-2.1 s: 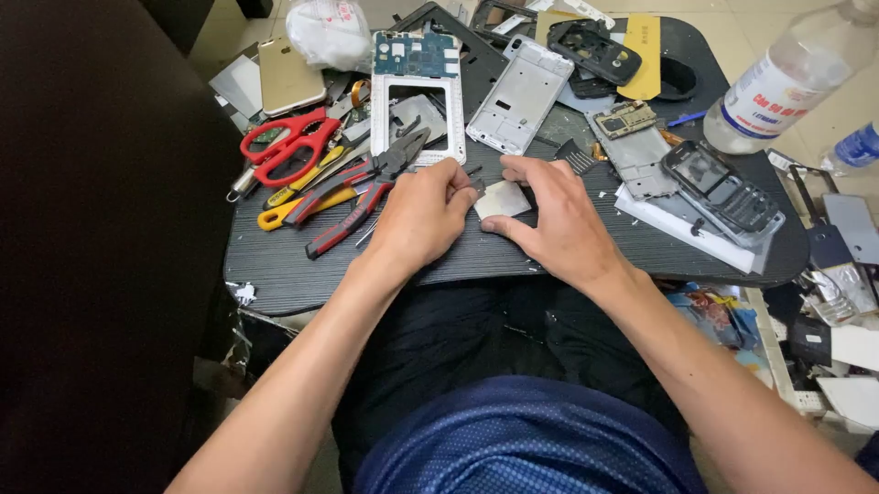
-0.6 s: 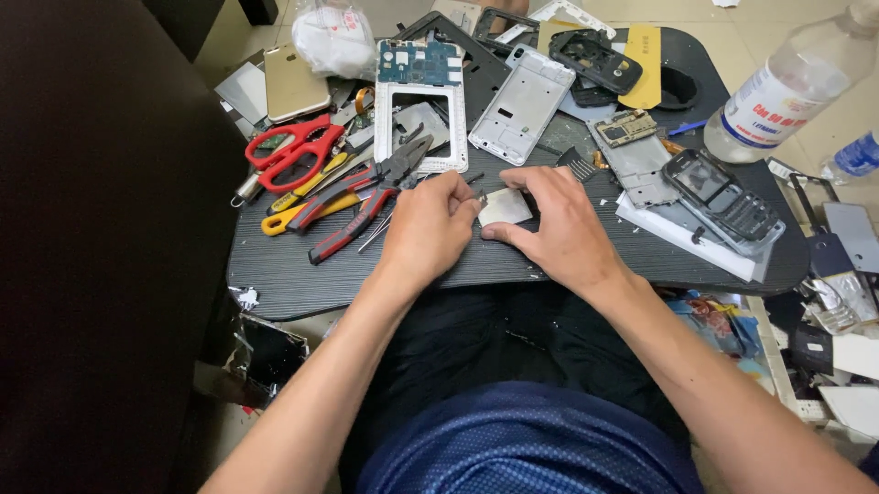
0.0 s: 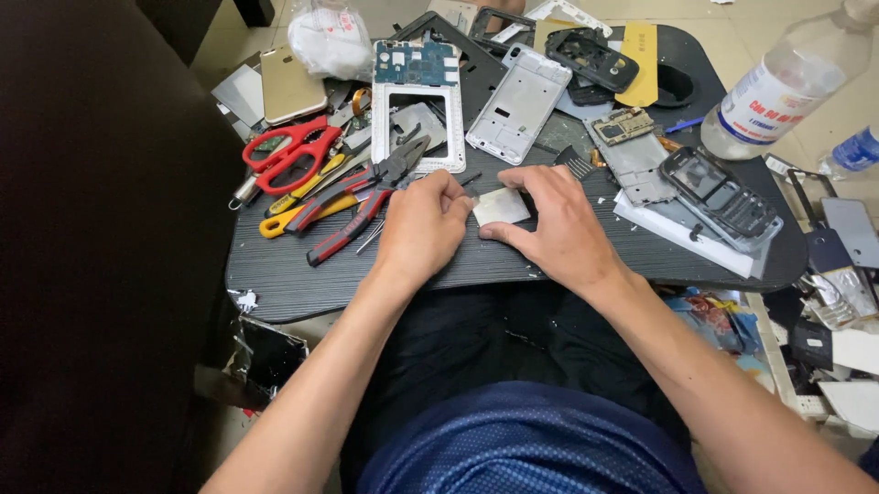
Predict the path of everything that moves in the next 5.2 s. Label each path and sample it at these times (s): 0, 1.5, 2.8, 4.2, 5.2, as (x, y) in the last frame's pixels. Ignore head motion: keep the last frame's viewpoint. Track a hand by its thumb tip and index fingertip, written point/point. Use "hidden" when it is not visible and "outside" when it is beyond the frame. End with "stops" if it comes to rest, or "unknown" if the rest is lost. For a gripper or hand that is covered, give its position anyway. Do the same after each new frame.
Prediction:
left hand: (462, 205)/(462, 210) (467, 215)/(467, 220) (464, 214)/(464, 218) (475, 212)/(473, 215) (477, 217)/(475, 218)

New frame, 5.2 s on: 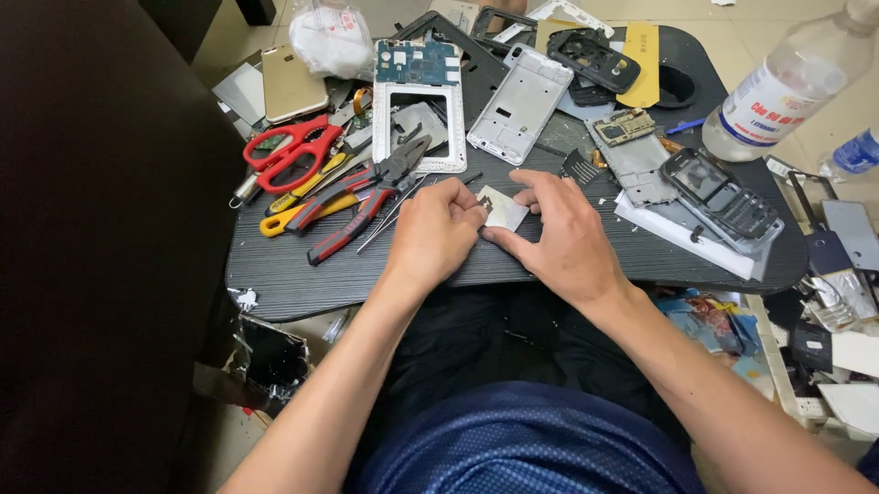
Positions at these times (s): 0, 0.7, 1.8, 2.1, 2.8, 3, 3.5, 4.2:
double-edge razor blade: (483, 204) (481, 199) (495, 202) (494, 207) (462, 196) stops
left hand: (477, 217)/(475, 218) (474, 214)/(472, 215) (490, 215)/(488, 210) (489, 223)/(487, 217) (458, 207)/(460, 212) (458, 209)/(461, 218) (451, 210)/(455, 226) (458, 208)/(460, 225)
right hand: (492, 230)/(513, 176) (491, 232)/(513, 179) (498, 217)/(503, 205) (518, 197)/(512, 210) (498, 225)/(508, 195) stops

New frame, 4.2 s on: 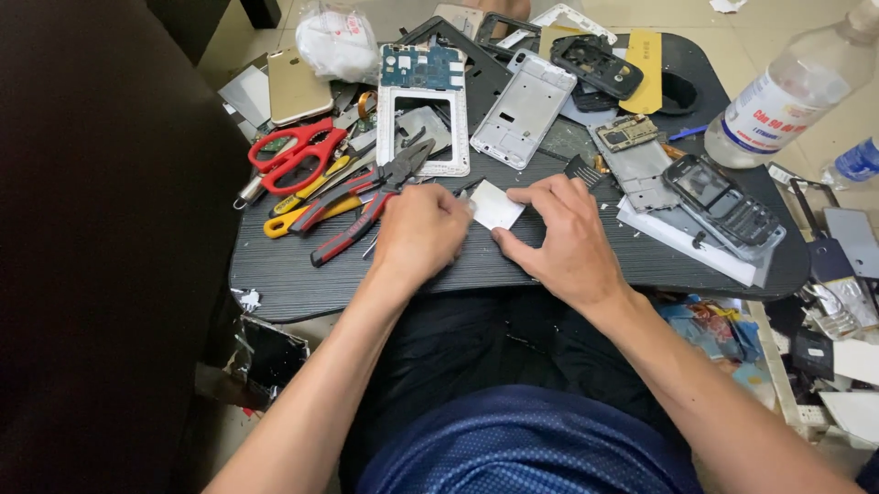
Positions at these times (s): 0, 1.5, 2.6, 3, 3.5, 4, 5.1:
left hand: (462, 212)/(464, 229) (479, 218)/(472, 229) (470, 211)/(470, 220) (474, 217)/(472, 229) (473, 218)/(470, 228) (468, 218)/(465, 226) (476, 218)/(471, 226)

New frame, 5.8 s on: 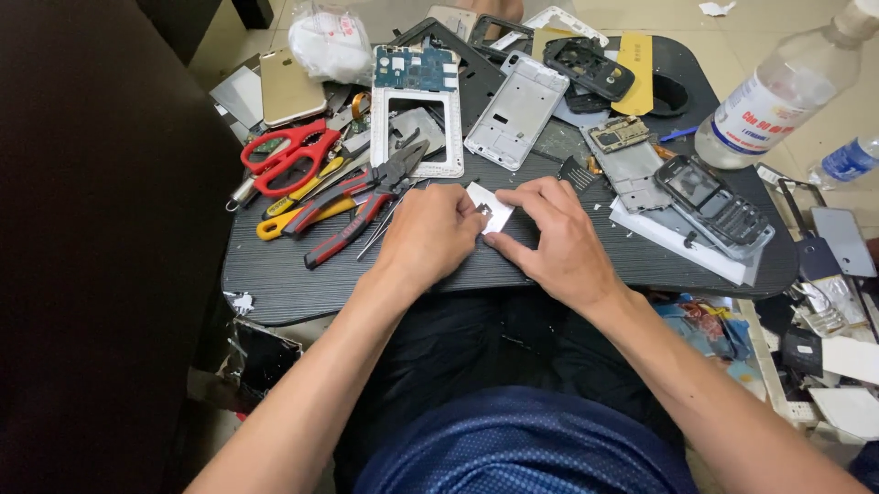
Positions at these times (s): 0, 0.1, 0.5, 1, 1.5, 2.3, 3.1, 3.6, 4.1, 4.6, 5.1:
double-edge razor blade: (482, 211) (485, 214) (479, 210) (468, 201) (457, 191) (463, 195) (469, 202) (472, 200) (474, 202) (470, 201) (469, 196)
left hand: (476, 221)/(468, 230) (476, 225)/(470, 234) (467, 219)/(469, 223) (450, 205)/(453, 203) (448, 200)/(449, 202) (455, 205)/(454, 214) (460, 212)/(461, 217) (464, 212)/(465, 218) (465, 214)/(466, 223) (465, 213)/(467, 222) (462, 208)/(462, 209)

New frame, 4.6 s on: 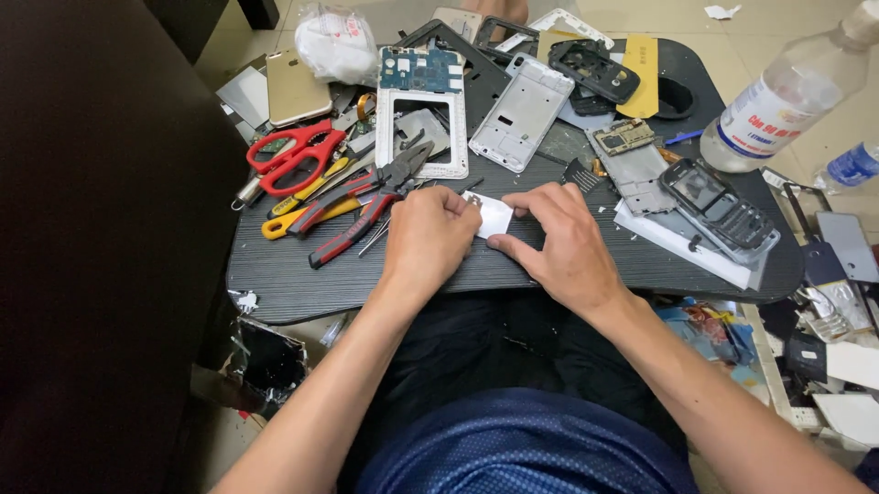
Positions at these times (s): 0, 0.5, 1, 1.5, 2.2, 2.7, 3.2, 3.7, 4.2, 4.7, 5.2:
flat silver phone battery: (490, 215) (492, 217) (495, 211) (493, 211) (499, 209) (515, 211) (510, 204) (501, 221) (418, 133) (326, 108) (332, 125)
double-edge razor blade: (474, 203) (474, 198) (490, 207) (484, 198) (467, 186) (466, 185) (469, 192) (473, 199) (476, 206) stops
left hand: (469, 216)/(471, 225) (466, 210)/(466, 212) (485, 210)/(480, 221) (479, 204)/(475, 212) (463, 197)/(467, 199) (459, 194)/(463, 190) (508, 213)/(494, 191) (482, 192)/(491, 216) (381, 140)/(380, 132) (309, 121)/(301, 114) (419, 143)/(432, 201)
right hand: (494, 239)/(504, 203) (493, 240)/(506, 199) (497, 240)/(506, 203) (496, 236)/(505, 198) (507, 217)/(499, 207) (539, 192)/(530, 215) (528, 193)/(530, 187) (562, 167)/(532, 235) (531, 203)/(514, 198) (515, 211)/(501, 205) (598, 145)/(615, 143)

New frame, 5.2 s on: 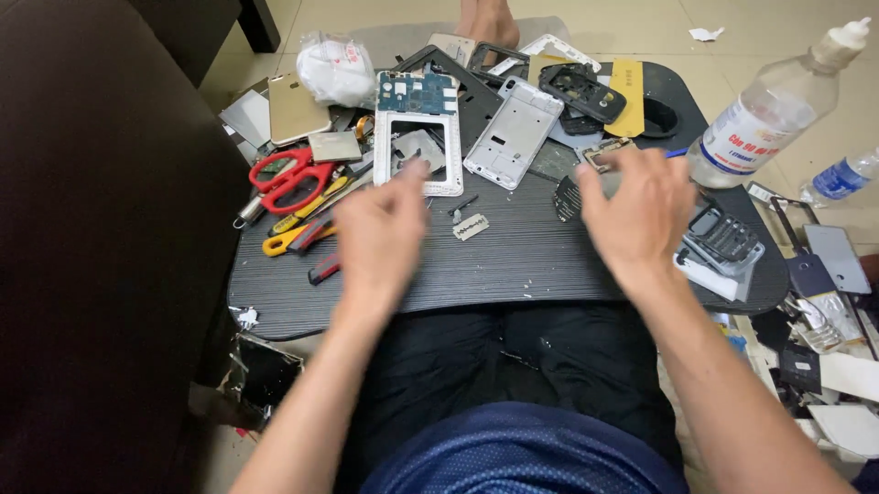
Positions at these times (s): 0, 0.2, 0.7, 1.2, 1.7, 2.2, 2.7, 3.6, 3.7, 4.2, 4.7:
small phone circuit board: (604, 152) (604, 152) (556, 185) (508, 221) (505, 228) (511, 230) (510, 232) (493, 245) stops
left hand: (414, 169)/(427, 224) (476, 232)/(468, 208) (470, 232)/(461, 220) (464, 235)/(460, 221) (462, 235)/(448, 217) (462, 239)/(456, 223) (466, 233)/(463, 229) (461, 232)/(461, 232) (458, 235)/(463, 234) stops
right hand: (588, 168)/(604, 166) (599, 154)/(652, 157) (575, 181)/(580, 166) (534, 238)/(534, 195) (503, 248)/(517, 207) (508, 256)/(517, 198) (507, 258)/(518, 202) (507, 274)/(508, 208) (506, 272)/(508, 206) (505, 270)/(488, 211) (500, 271)/(485, 209)

